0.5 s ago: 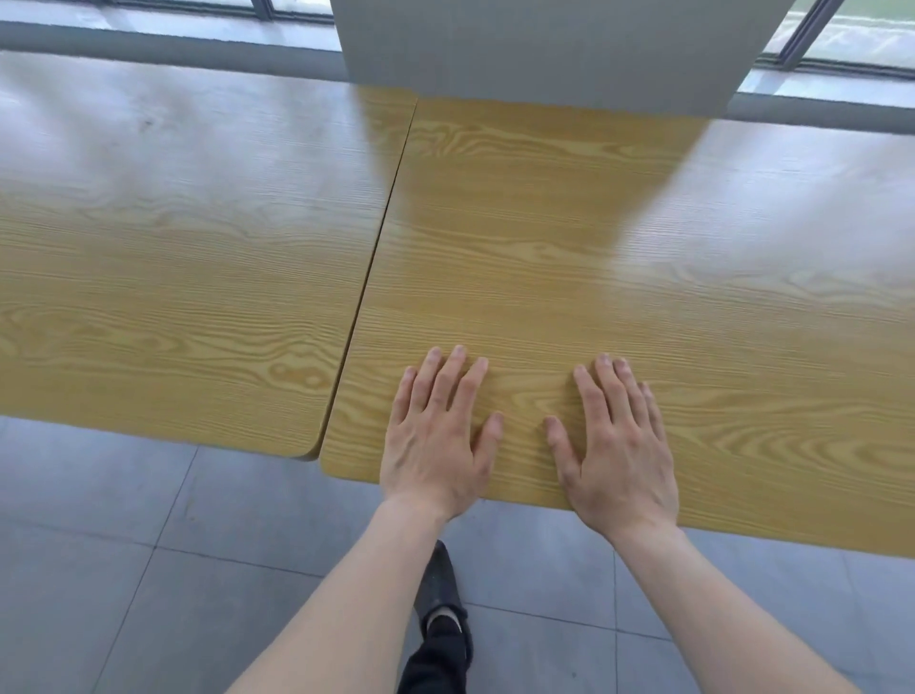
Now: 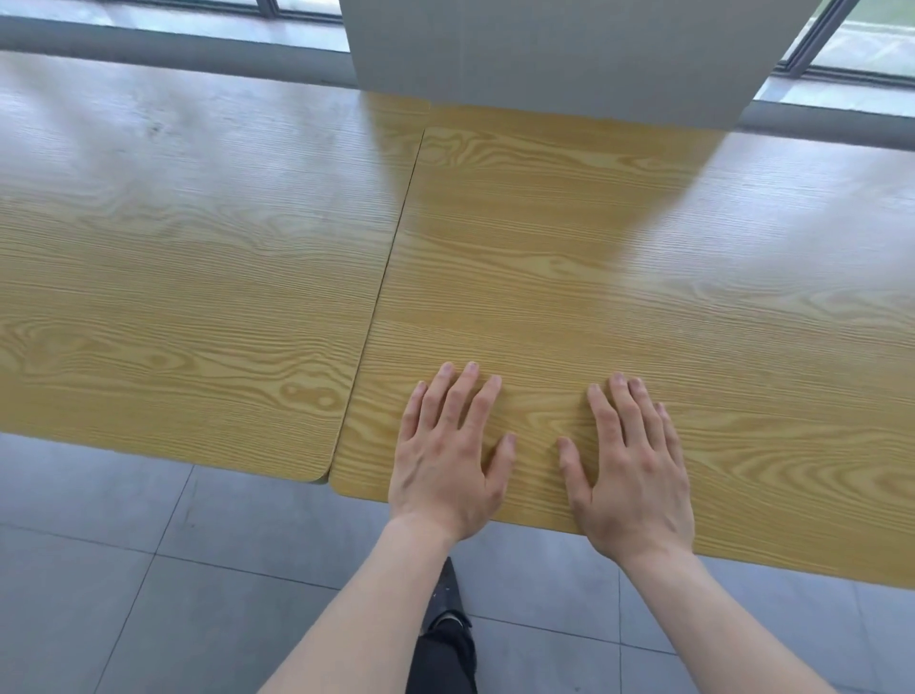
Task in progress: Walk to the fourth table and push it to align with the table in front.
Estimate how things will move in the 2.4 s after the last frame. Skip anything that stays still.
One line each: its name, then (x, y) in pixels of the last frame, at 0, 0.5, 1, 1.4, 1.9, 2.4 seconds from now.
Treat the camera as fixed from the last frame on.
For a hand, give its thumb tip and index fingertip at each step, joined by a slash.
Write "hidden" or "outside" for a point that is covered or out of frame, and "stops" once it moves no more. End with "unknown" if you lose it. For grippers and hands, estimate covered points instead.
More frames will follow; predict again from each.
left hand: (509, 433)/(492, 378) (507, 431)/(491, 377) (506, 431)/(490, 377) (506, 434)/(492, 379) (509, 457)/(495, 406) (534, 361)/(507, 321)
right hand: (571, 439)/(604, 392) (569, 438)/(604, 391) (570, 437)/(603, 389) (570, 437)/(600, 389) (566, 415)/(595, 404) (639, 385)/(648, 353)

